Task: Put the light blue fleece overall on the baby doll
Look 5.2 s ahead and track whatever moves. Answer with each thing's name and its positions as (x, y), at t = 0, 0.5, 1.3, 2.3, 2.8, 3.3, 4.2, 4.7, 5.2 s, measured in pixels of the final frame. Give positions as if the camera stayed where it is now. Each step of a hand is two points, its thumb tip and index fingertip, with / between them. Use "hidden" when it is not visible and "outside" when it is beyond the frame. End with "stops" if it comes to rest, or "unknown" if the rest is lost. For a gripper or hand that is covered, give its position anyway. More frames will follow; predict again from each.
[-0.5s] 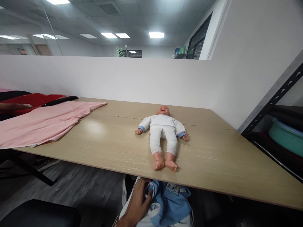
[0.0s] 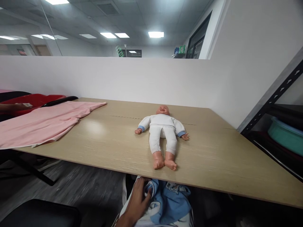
light blue fleece overall: (168, 202) (169, 206) (174, 226) (169, 152) (163, 126) (165, 124) (164, 117) (165, 120) (166, 146)
left hand: (151, 189)/(151, 179) (156, 204)/(157, 194) (169, 202)/(170, 191) (167, 137)/(166, 131) (162, 117)/(164, 113) (157, 119)/(161, 115) (155, 110)/(151, 113) (152, 118)/(160, 115) (162, 155)/(158, 139)

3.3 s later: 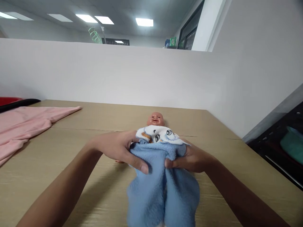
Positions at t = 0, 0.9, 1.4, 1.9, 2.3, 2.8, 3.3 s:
light blue fleece overall: (162, 177) (160, 169) (164, 184) (164, 221) (164, 209) (165, 195) (158, 217)
left hand: (147, 167)/(153, 151) (140, 154)/(134, 151) (128, 221)/(151, 168) outside/(150, 194) (151, 203)/(149, 192) (147, 182)/(146, 179) (143, 217)/(145, 198)
right hand: (163, 161)/(152, 144) (176, 180)/(151, 159) (179, 163)/(156, 155) unknown

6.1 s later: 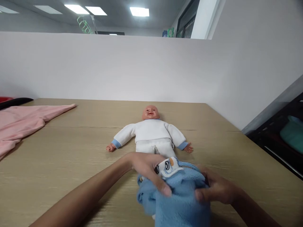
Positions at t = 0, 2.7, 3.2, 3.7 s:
light blue fleece overall: (176, 194) (173, 212) (168, 197) (163, 189)
left hand: (169, 199)/(170, 192) (167, 219)/(170, 176) (157, 217)/(170, 178) (158, 202)/(157, 192)
right hand: (197, 194)/(179, 183) (183, 226)/(179, 198) (177, 207)/(182, 181) (180, 204)/(178, 189)

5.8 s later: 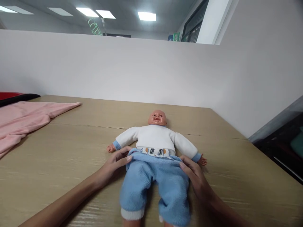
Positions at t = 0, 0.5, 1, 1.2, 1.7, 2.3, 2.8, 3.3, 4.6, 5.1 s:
light blue fleece overall: (155, 178) (156, 172) (156, 169) (156, 170) (155, 167) (154, 168) (158, 167) (158, 175) (156, 168) (156, 171)
left hand: (132, 157)/(136, 156) (142, 135)/(142, 140) unknown
right hand: (179, 162)/(179, 169) (172, 145)/(169, 146) (167, 142)/(166, 142) (169, 143)/(171, 149) (173, 147)/(171, 148) (180, 161)/(173, 152) (181, 150)/(179, 153) (182, 153)/(180, 157) (178, 145)/(176, 142) (177, 145)/(177, 147)

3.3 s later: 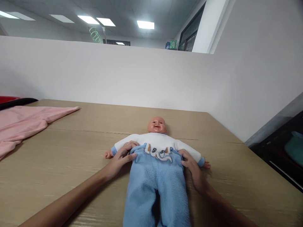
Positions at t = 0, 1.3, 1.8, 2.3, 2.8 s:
light blue fleece overall: (157, 182) (156, 175) (155, 177) (156, 178) (155, 175)
left hand: (137, 154)/(138, 155) (136, 143)/(138, 141) (139, 145)/(140, 147) (135, 141)/(137, 144) (133, 142)/(133, 143)
right hand: (180, 159)/(179, 162) (176, 150)/(174, 147) (176, 151)/(175, 153) (177, 148)/(177, 151) (136, 131)/(134, 131)

